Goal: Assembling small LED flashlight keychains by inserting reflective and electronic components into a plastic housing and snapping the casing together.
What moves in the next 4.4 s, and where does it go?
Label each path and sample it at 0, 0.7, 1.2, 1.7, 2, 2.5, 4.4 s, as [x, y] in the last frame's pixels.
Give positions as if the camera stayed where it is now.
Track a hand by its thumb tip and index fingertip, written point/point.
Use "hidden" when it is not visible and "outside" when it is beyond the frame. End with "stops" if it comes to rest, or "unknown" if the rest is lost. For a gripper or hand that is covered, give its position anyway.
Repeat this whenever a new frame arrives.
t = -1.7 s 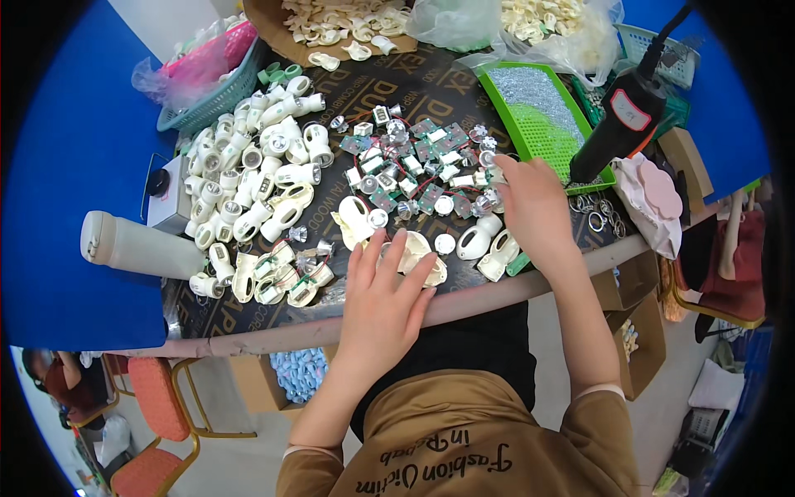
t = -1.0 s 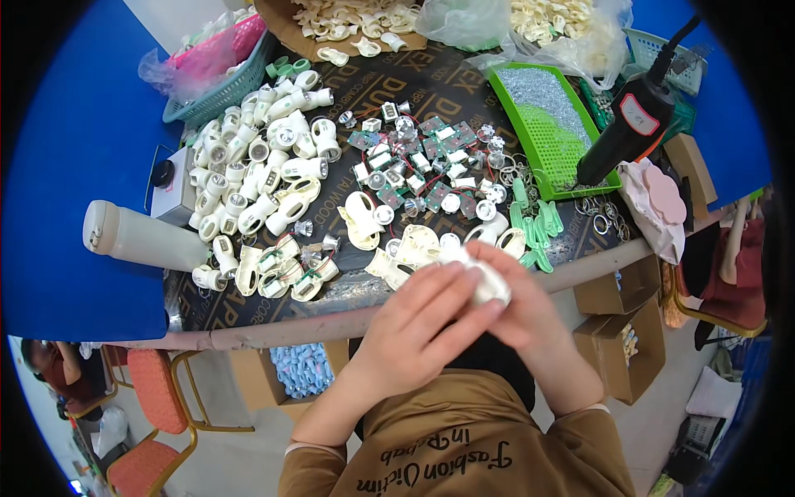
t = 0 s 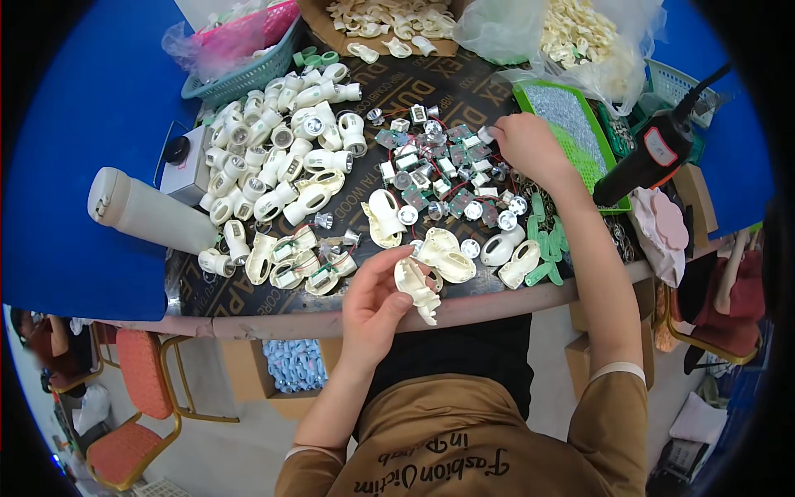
cream flashlight housing half: [417, 290] [418, 288] [414, 287] [417, 306] [424, 316] [424, 315] hidden
LED circuit module with reflector: hidden [503, 96] [517, 154] [438, 297] [436, 304] [431, 306] hidden
cream flashlight housing half: [448, 257] [448, 257] [448, 257] [448, 257] [448, 257] [448, 257] [490, 231]
left hand: [406, 298]/[404, 247] [405, 288]/[405, 244] [401, 289]/[403, 245] [439, 335]/[404, 282] [448, 344]/[414, 293] [446, 342]/[415, 295] [356, 310]/[351, 283]
right hand: [504, 137]/[504, 138] [504, 104]/[499, 92] [532, 156]/[506, 132] [456, 310]/[457, 292] [457, 314]/[459, 298] [453, 320]/[451, 304] [499, 258]/[504, 245]

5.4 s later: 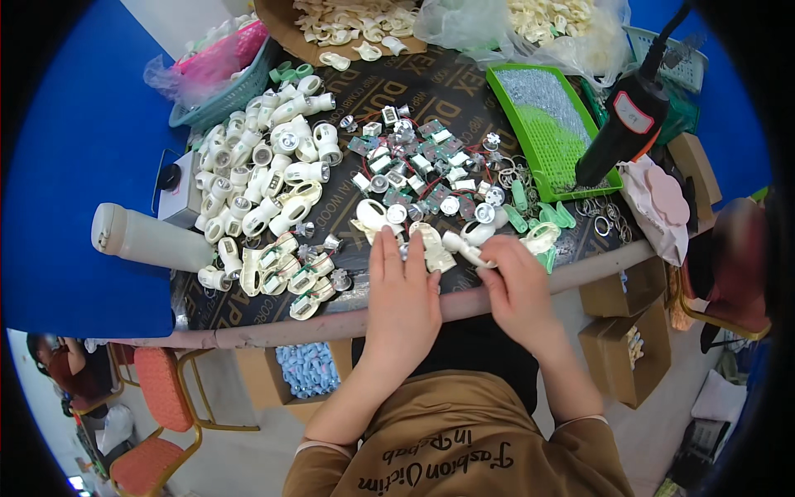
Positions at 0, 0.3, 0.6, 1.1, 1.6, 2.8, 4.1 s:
cream flashlight housing half: [309, 302] [309, 302] [309, 302] [309, 302] [309, 302] [352, 312] [421, 331]
LED circuit module with reflector: [318, 293] [318, 293] [318, 293] [318, 293] [318, 293] [366, 303] [429, 320]
cream flashlight housing half: [468, 250] [459, 240] [446, 241] stops
left hand: [430, 275]/[417, 235] [441, 284]/[432, 234] [443, 286]/[439, 246] [455, 293]/[447, 255] [456, 294]/[453, 258] [358, 328]/[342, 317] [435, 328]/[435, 318]
right hand: [486, 271]/[487, 257] [483, 266]/[480, 251] [478, 260]/[472, 243] [485, 272]/[475, 259] [714, 268]/[701, 241] [420, 325]/[409, 304] [452, 309]/[449, 286]

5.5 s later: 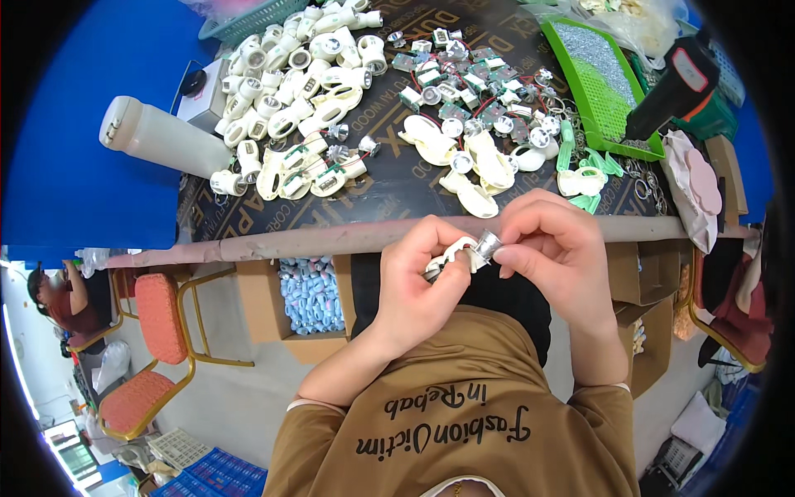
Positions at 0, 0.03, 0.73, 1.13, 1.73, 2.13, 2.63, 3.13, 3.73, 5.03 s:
cream flashlight housing half: [451, 257] [449, 257] [450, 253] [451, 256] [454, 279] [460, 272] [472, 347] [444, 281] [426, 225] [428, 226]
LED circuit module with reflector: [468, 253] [466, 253] [455, 256] [456, 259] [462, 277] [467, 270] [471, 343] [441, 274] [420, 219] [425, 220]
left hand: [460, 253]/[463, 254] [459, 250]/[461, 251] [462, 273]/[453, 232] [468, 272]/[454, 237] [471, 294]/[454, 252] [474, 286]/[465, 251] [458, 342]/[469, 287] [411, 277]/[422, 246] [395, 239]/[388, 208] [401, 235]/[399, 207]
right hand: [499, 254]/[505, 245] [498, 255]/[503, 245] [485, 250]/[489, 243] [488, 246]/[493, 242] [477, 287]/[485, 257] [478, 273]/[502, 245] [477, 330]/[481, 304] [601, 227]/[604, 223] [619, 164]/[618, 157] outside

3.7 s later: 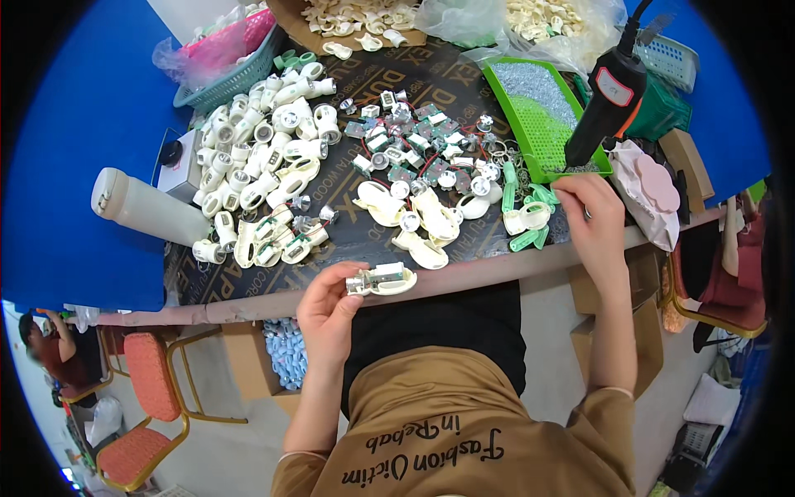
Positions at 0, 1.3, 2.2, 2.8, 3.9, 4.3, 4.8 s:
cream flashlight housing half: [386, 281] [388, 282] [397, 280] [393, 282] [395, 282] [414, 286] [474, 244]
LED circuit module with reflector: [381, 276] [385, 277] [393, 276] [389, 277] [391, 277] [410, 281] [476, 239]
left hand: [361, 295]/[352, 269] [365, 292]/[361, 267] [369, 292]/[367, 265] [370, 292]/[369, 264] [369, 293]/[367, 263] [389, 289]/[395, 262] [461, 232]/[471, 217]
right hand: [565, 194]/[563, 188] [459, 24]/[462, 18] [456, 33]/[458, 37] [460, 50]/[461, 47] [473, 30]/[473, 30] [489, 20]/[491, 16] [470, 79]/[458, 72]

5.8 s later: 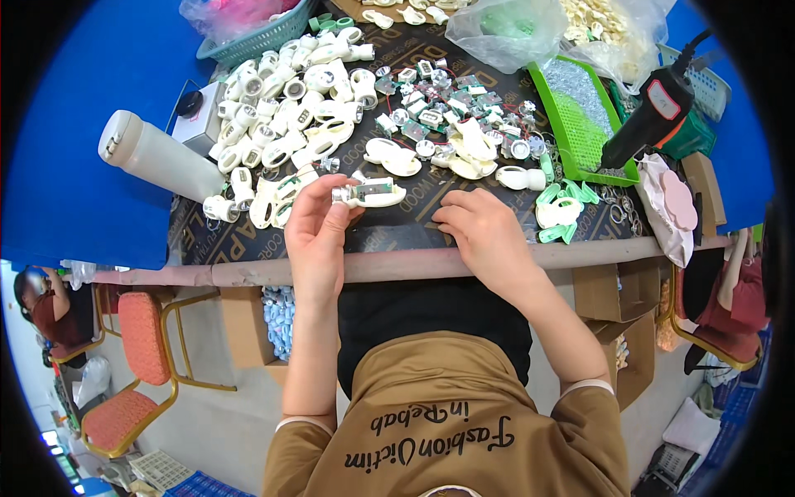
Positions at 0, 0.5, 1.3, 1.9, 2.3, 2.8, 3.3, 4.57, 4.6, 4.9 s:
cream flashlight housing half: [373, 195] [372, 198] [371, 200] [367, 201] [370, 202] [379, 205] [416, 217] [443, 235] [444, 235] [447, 241]
LED circuit module with reflector: [370, 189] [370, 193] [369, 195] [365, 196] [368, 196] [374, 199] [413, 213] [441, 233] [442, 234] [447, 237]
handful of small green buttons: [479, 208] [455, 226] [453, 220] stops
green plastic clip piece: [486, 217] [480, 225] [478, 220] [502, 220] [550, 222] [598, 224] stops
small green button: hidden hidden hidden hidden [502, 217] [483, 209] [485, 208] [446, 255] [447, 255] [449, 261]
left hand: [343, 201]/[342, 177] [336, 203]/[339, 178] [338, 203]/[338, 180] [334, 204]/[335, 180] [339, 209]/[335, 182] [353, 223]/[340, 195] [397, 243]/[387, 213] [431, 268]/[415, 238] [432, 269]/[416, 240] [437, 278]/[418, 255]
right hand: [449, 231]/[444, 221] [481, 238]/[463, 206] [490, 227]/[485, 217] [518, 212]/[506, 195] [592, 213]/[592, 207] [490, 213]/[496, 208] [495, 210]/[498, 206] [459, 259]/[462, 250] [459, 260]/[462, 251] [464, 267]/[466, 255]

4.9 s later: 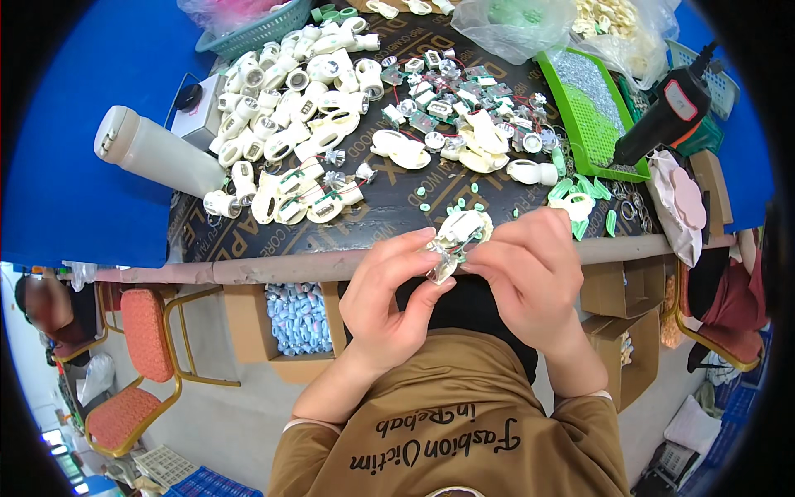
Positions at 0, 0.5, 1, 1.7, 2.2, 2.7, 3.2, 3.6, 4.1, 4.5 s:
cream flashlight housing half: [460, 239] [464, 260] [469, 260] [471, 262] [471, 264] [472, 262] [460, 251] [434, 245] [432, 241] [422, 230]
LED circuit module with reflector: [460, 234] [464, 255] [469, 254] [470, 258] [471, 258] [470, 260] [460, 247] [430, 241] [428, 235] [419, 225]
cream flashlight cover half: [487, 133] [487, 133] [487, 133] [487, 133] [487, 133] [487, 133] [487, 133] [487, 133] [492, 119] [504, 265]
left hand: [448, 276]/[430, 253] [457, 290]/[439, 270] [453, 287]/[436, 268] [453, 290]/[435, 271] [452, 292]/[434, 271] [453, 289]/[436, 267] [447, 283]/[433, 256] [412, 275]/[393, 246] [406, 273]/[385, 242] [399, 266]/[373, 232]
right hand: [476, 266]/[480, 254] [467, 284]/[493, 262] [465, 277]/[507, 254] [473, 275]/[505, 241] [464, 287]/[510, 250] [470, 278]/[511, 248] [463, 276]/[478, 268] [532, 218]/[533, 203] [514, 139]/[498, 114] [518, 280]/[510, 256]

